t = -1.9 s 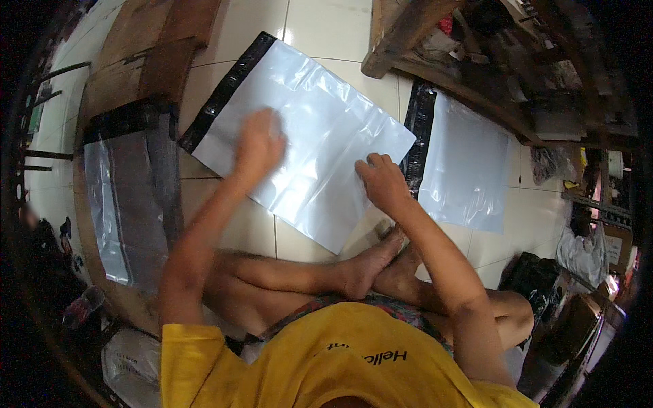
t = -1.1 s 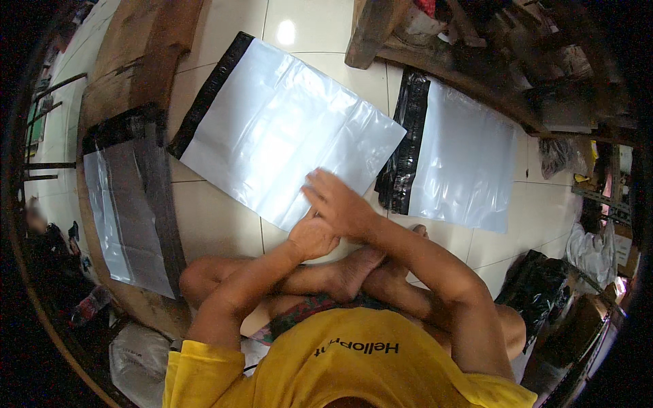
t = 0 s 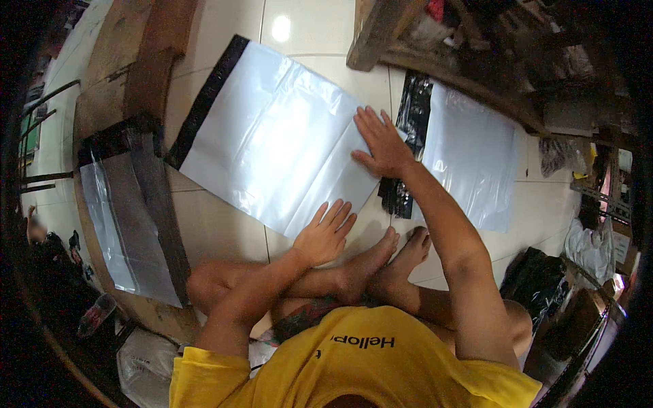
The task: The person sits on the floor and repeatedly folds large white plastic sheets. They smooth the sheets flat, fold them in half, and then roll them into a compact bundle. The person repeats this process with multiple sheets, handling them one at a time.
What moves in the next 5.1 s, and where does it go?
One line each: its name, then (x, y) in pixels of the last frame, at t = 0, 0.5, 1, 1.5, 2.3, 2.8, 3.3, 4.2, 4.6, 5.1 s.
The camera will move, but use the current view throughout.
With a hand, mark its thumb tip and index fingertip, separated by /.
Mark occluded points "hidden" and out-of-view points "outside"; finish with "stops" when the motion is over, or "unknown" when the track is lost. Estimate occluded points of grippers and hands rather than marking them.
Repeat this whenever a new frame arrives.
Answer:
stack of white plastic mailer sheets with black strip: (287, 138) (287, 138) (287, 138) (287, 138) (287, 138) (287, 138) (287, 138) (287, 148) (287, 144) (311, 159)
left hand: (344, 241)/(352, 216) (349, 246)/(349, 215) (345, 124)/(342, 90) (283, 76)/(275, 49) (328, 201)/(328, 167) (233, 130)/(221, 103) (267, 176)/(262, 142) (218, 102)/(204, 92) (215, 94)/(208, 91) (230, 162)/(226, 158)
right hand: (355, 152)/(358, 116) (346, 146)/(373, 113) (348, 152)/(370, 115) (341, 165)/(364, 131) (299, 225)/(319, 188) (302, 227)/(323, 190) (302, 226)/(323, 189) (354, 201)/(367, 203) (359, 195)/(362, 191) (403, 160)/(407, 150)

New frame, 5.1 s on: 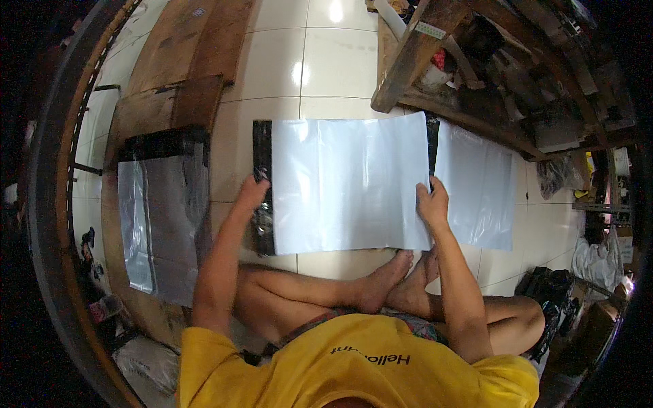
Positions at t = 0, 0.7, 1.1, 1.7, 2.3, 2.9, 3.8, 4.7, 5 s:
stack of white plastic mailer sheets with black strip: (343, 185) (336, 191) (318, 193) (319, 194) (307, 192) (325, 176) (319, 175) (325, 169) (334, 176)
left hand: (269, 182)/(264, 179) (285, 192)/(288, 195) (293, 197)/(297, 200) (292, 189)/(301, 198) (315, 184)/(295, 184) (333, 217)/(285, 179) (334, 219)/(290, 177) stops
right hand: (420, 187)/(423, 180) (389, 184)/(403, 174) (341, 201)/(352, 181) (342, 192)/(363, 178) (317, 176)/(323, 171) (376, 177)/(357, 121) (229, 214)/(207, 94) (232, 223)/(197, 81) (226, 187)/(217, 80)

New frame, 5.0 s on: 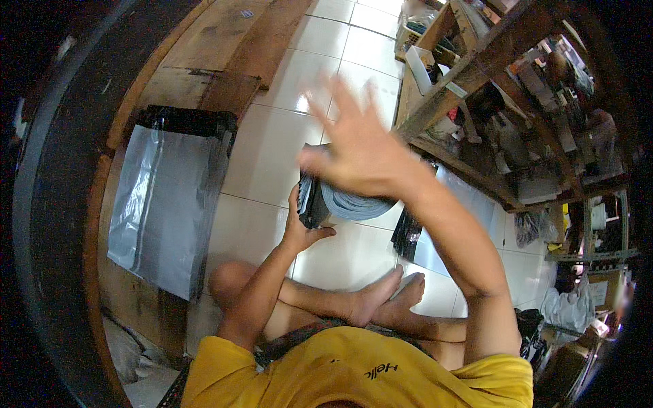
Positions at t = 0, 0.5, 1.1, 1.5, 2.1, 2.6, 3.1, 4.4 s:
stack of white plastic mailer sheets with black strip: (342, 194) (365, 175) (343, 185) (355, 190) (321, 188) (314, 192) (309, 194) (319, 198)
left hand: (332, 236)/(300, 187) (329, 233)/(314, 195) (313, 225)/(299, 183) (325, 225)/(321, 205) (284, 188)/(283, 189) (278, 194)/(273, 192) (260, 192)/(256, 189) (251, 187)/(246, 185)
right hand: (294, 162)/(308, 75) (255, 239)/(247, 127) (367, 192)/(402, 126) (325, 231)/(359, 211) (361, 196)/(367, 188) (319, 214)/(316, 206) (323, 203)/(336, 172) (342, 202)/(337, 189)

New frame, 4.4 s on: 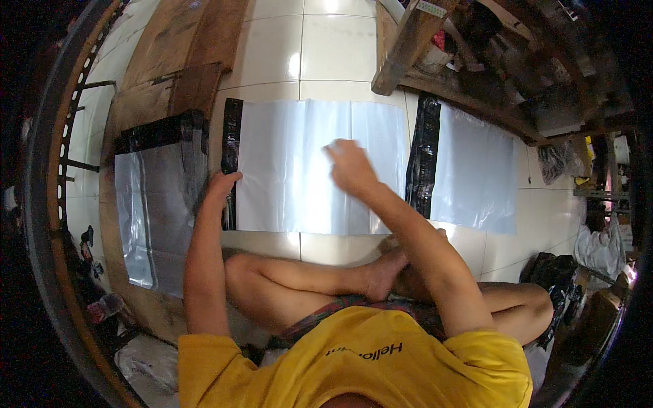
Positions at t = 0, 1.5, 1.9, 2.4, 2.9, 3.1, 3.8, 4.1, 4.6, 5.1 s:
left hand: (242, 173)/(238, 171) (229, 160)/(216, 153) (229, 156)/(216, 149) (233, 156)/(216, 145) (243, 160)/(225, 136) (244, 161)/(231, 140) (336, 188)/(334, 164) (331, 196)/(318, 166) (282, 185)/(267, 158) (355, 152)/(350, 128)
right hand: (340, 165)/(331, 152) (375, 165)/(394, 164) (380, 163)/(397, 167) (374, 166)/(403, 155) (371, 178)/(395, 160) (356, 197)/(371, 169) (350, 214)/(363, 183) (351, 215)/(365, 183) (356, 159)/(376, 130) (356, 151)/(370, 120)

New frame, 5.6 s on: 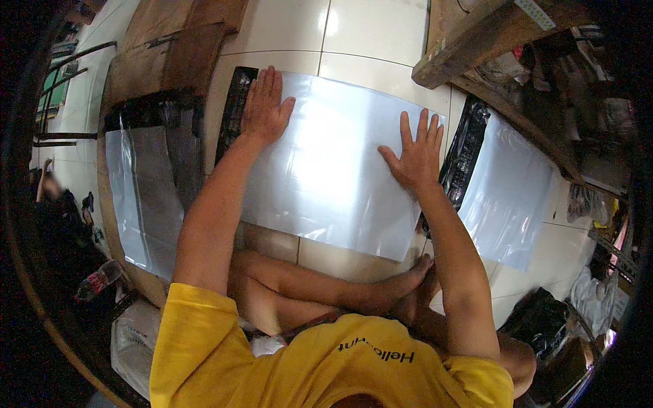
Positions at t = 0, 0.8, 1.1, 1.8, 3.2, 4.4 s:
stack of white plastic mailer sheets with black strip: (326, 163) (326, 163) (326, 163) (327, 160) (317, 154) (327, 145)
left hand: (296, 99)/(279, 71) (366, 205)/(373, 173) (299, 178)/(288, 147) (319, 226)/(320, 220) (235, 185)/(238, 178) (261, 188)/(255, 169)
right hand: (382, 147)/(407, 113) (359, 220)/(377, 189) (361, 221)/(379, 188) (336, 230)/(340, 224) (399, 222)/(401, 217) (410, 197)/(416, 176)

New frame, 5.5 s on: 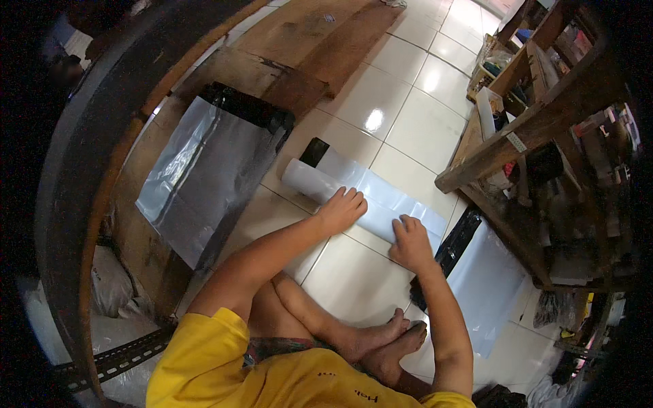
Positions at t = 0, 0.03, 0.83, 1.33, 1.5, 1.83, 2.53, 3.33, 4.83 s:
stack of white plastic mailer sheets with black strip: (365, 199) (365, 199) (351, 235) (401, 200) (408, 212) (396, 222) (425, 231) (420, 207) (416, 207)
left hand: (353, 215)/(358, 203) (352, 216)/(358, 204) (361, 213)/(345, 208) (387, 262)/(343, 191) (376, 266)/(349, 205) (363, 258)/(345, 217) (374, 256)/(359, 217) (370, 247)/(362, 216) (378, 254)/(356, 216)
right hand: (400, 238)/(403, 217) (394, 240)/(397, 217) (358, 262)/(360, 248) (353, 273)/(374, 219) (360, 281)/(393, 220) (338, 262)/(361, 222) (366, 282)/(389, 240) (369, 67)/(399, 31) (391, 234)/(399, 92)

